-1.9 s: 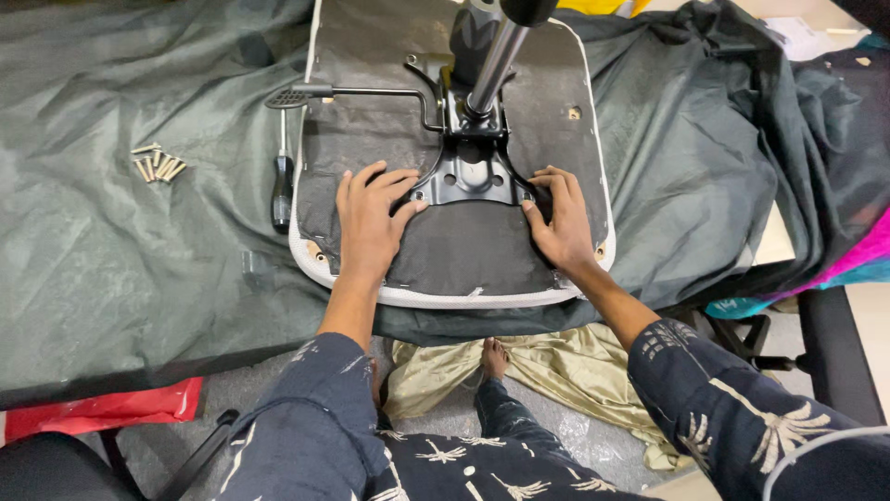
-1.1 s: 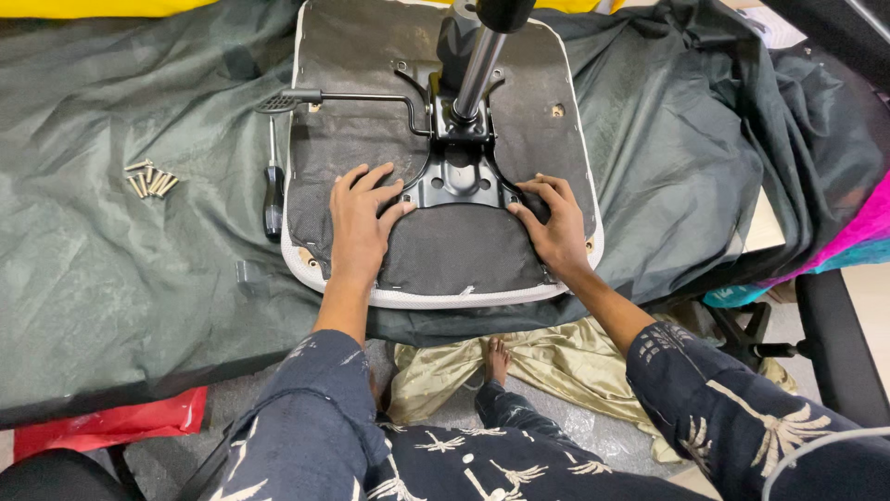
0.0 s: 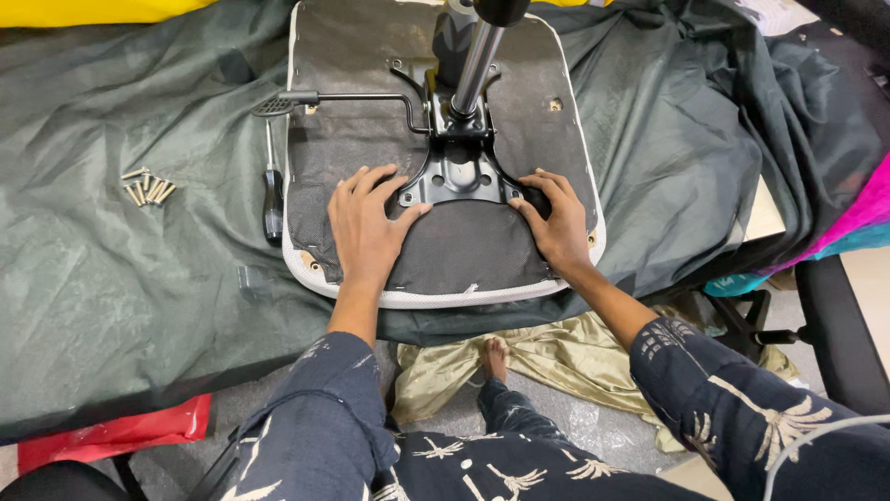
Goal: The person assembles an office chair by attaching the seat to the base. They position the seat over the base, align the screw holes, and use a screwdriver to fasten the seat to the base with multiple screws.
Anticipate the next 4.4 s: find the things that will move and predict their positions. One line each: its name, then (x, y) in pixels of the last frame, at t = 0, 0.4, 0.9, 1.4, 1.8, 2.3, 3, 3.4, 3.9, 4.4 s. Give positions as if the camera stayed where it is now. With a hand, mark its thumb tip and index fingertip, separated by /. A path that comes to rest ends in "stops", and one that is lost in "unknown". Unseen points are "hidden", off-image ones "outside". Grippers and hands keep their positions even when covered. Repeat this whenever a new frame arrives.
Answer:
chair base with black mounting plate: (460, 141) (461, 138) (456, 138) (463, 138) (461, 140) (437, 123) stops
left hand: (425, 206)/(402, 181) (427, 204)/(401, 181) (424, 207)/(399, 182) (425, 206)/(400, 184) (423, 206)/(393, 173) (399, 222)/(365, 185) (307, 254)/(243, 208) (222, 279)/(208, 264) (187, 275)/(198, 284) (103, 235)/(97, 232)
right hand: (512, 202)/(524, 180) (513, 204)/(522, 180) (510, 202)/(521, 176) (512, 203)/(525, 179) (513, 203)/(526, 179) (497, 229)/(543, 177) (414, 273)/(423, 231) (392, 279)/(410, 229) (350, 281)/(351, 236) (224, 208)/(234, 183)

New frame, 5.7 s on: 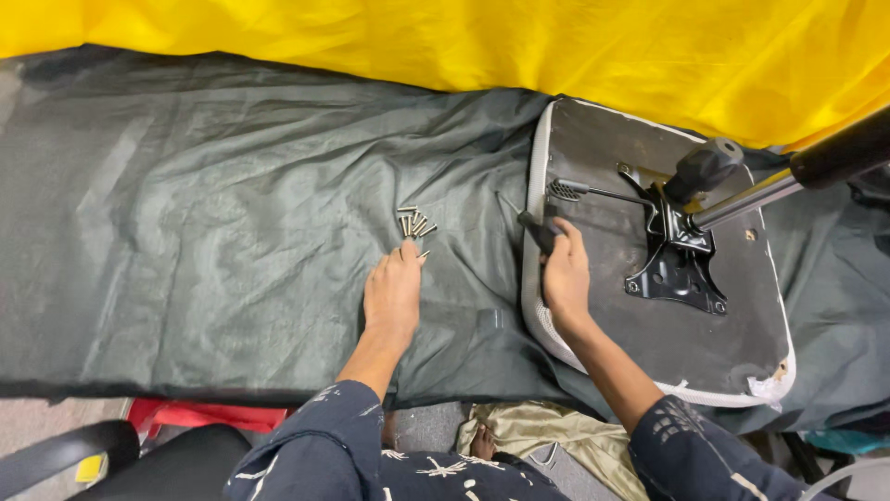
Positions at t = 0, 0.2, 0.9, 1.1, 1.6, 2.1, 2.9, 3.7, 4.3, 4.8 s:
black-handled screwdriver: (533, 227) (540, 223) (574, 276) (590, 285) (598, 295) (630, 312) (661, 336) (654, 340) stops
metal screw: (423, 256) (422, 277) (557, 363) (578, 372) (582, 371) (598, 346) (636, 299) (638, 300) (639, 301) (627, 298)
left hand: (421, 260)/(410, 255) (423, 281)/(419, 272) (570, 364)/(563, 350) (591, 372)/(581, 358) (594, 370)/(583, 357) (609, 344)/(598, 333) (635, 301)/(632, 291) (641, 306)/(645, 293) (643, 304)/(641, 293) (631, 300)/(628, 281)
right hand: (558, 235)/(551, 221) (593, 233)/(568, 232) (629, 315)/(621, 310) (647, 323)/(636, 317) (655, 336)/(648, 327) (691, 348)/(696, 338) (733, 336)/(730, 340) (724, 336)/(723, 340) stops

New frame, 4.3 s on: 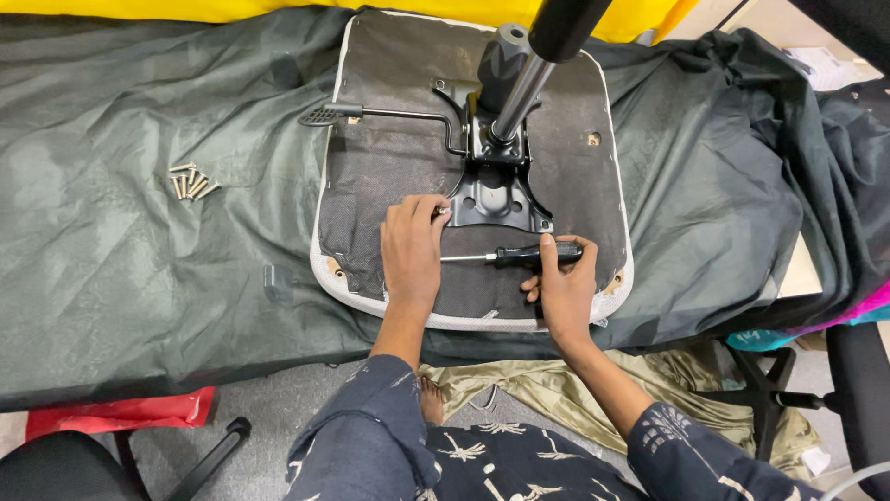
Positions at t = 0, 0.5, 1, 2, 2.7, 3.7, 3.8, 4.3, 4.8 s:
black-handled screwdriver: (512, 256) (507, 253) (507, 256) (507, 257) (522, 240) (526, 186) (513, 183) (488, 180) (486, 181)
right hand: (543, 238)/(555, 243) (540, 235)/(552, 240) (539, 236)/(550, 243) (541, 237)/(549, 243) (566, 231)/(580, 222) (550, 167)/(572, 143) (536, 164)/(559, 139) (498, 163)/(519, 135) (496, 163)/(512, 133)

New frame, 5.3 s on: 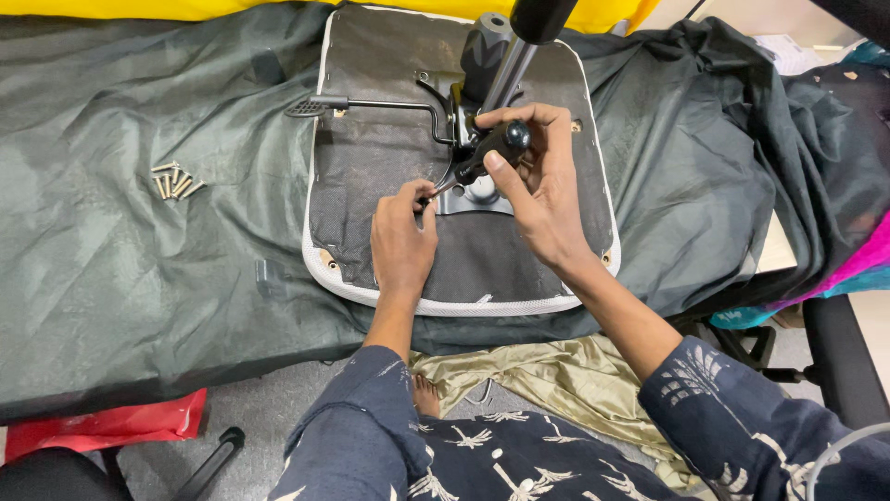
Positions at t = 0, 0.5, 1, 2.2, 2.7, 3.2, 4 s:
black-handled screwdriver: (477, 163) (467, 146) (459, 146) (460, 154) (459, 162) stops
right hand: (490, 158)/(514, 122) (492, 131)/(493, 79) (467, 101)/(478, 71) (481, 130)/(473, 98) (477, 142)/(458, 98) (478, 148)/(478, 106) (490, 154)/(479, 116)

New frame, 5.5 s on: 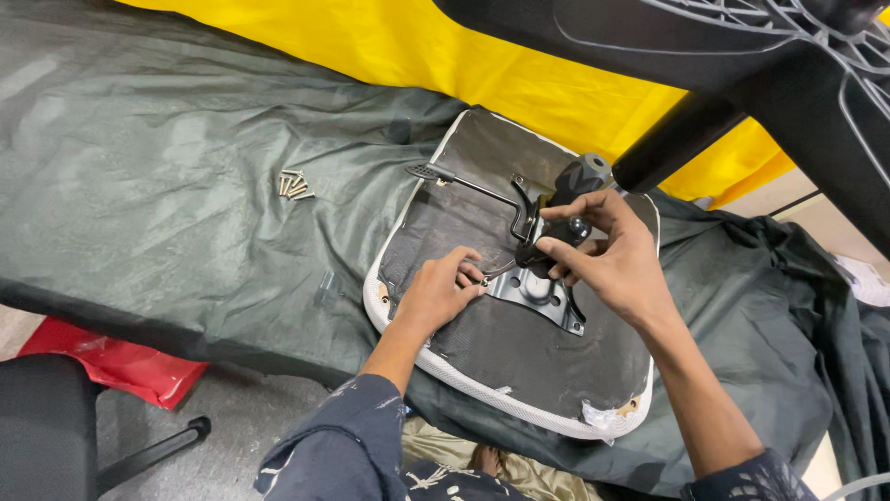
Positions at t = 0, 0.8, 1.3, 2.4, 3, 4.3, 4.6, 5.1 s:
right hand: (551, 239)/(563, 211) (555, 242)/(577, 223) (582, 226)/(587, 221) (607, 216)/(583, 226) (603, 219)/(555, 234) (554, 250)/(548, 232) (546, 252)/(538, 213) (529, 243)/(538, 225)

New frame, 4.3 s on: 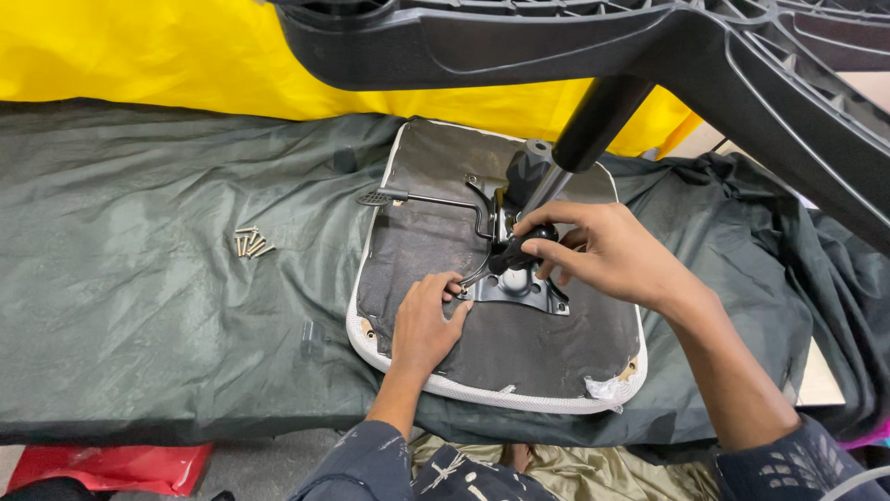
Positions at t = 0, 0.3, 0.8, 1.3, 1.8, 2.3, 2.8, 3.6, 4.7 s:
black-handled screwdriver: (506, 259) (500, 255) (499, 257) (490, 261) (486, 262) (486, 254) stops
right hand: (527, 250)/(517, 233) (520, 257)/(502, 219) (502, 250)/(505, 228) (496, 260)/(508, 225) (497, 253)/(508, 219) (488, 243)/(498, 208) (487, 238)/(487, 202) (500, 242)/(488, 212) (500, 250)/(485, 216)

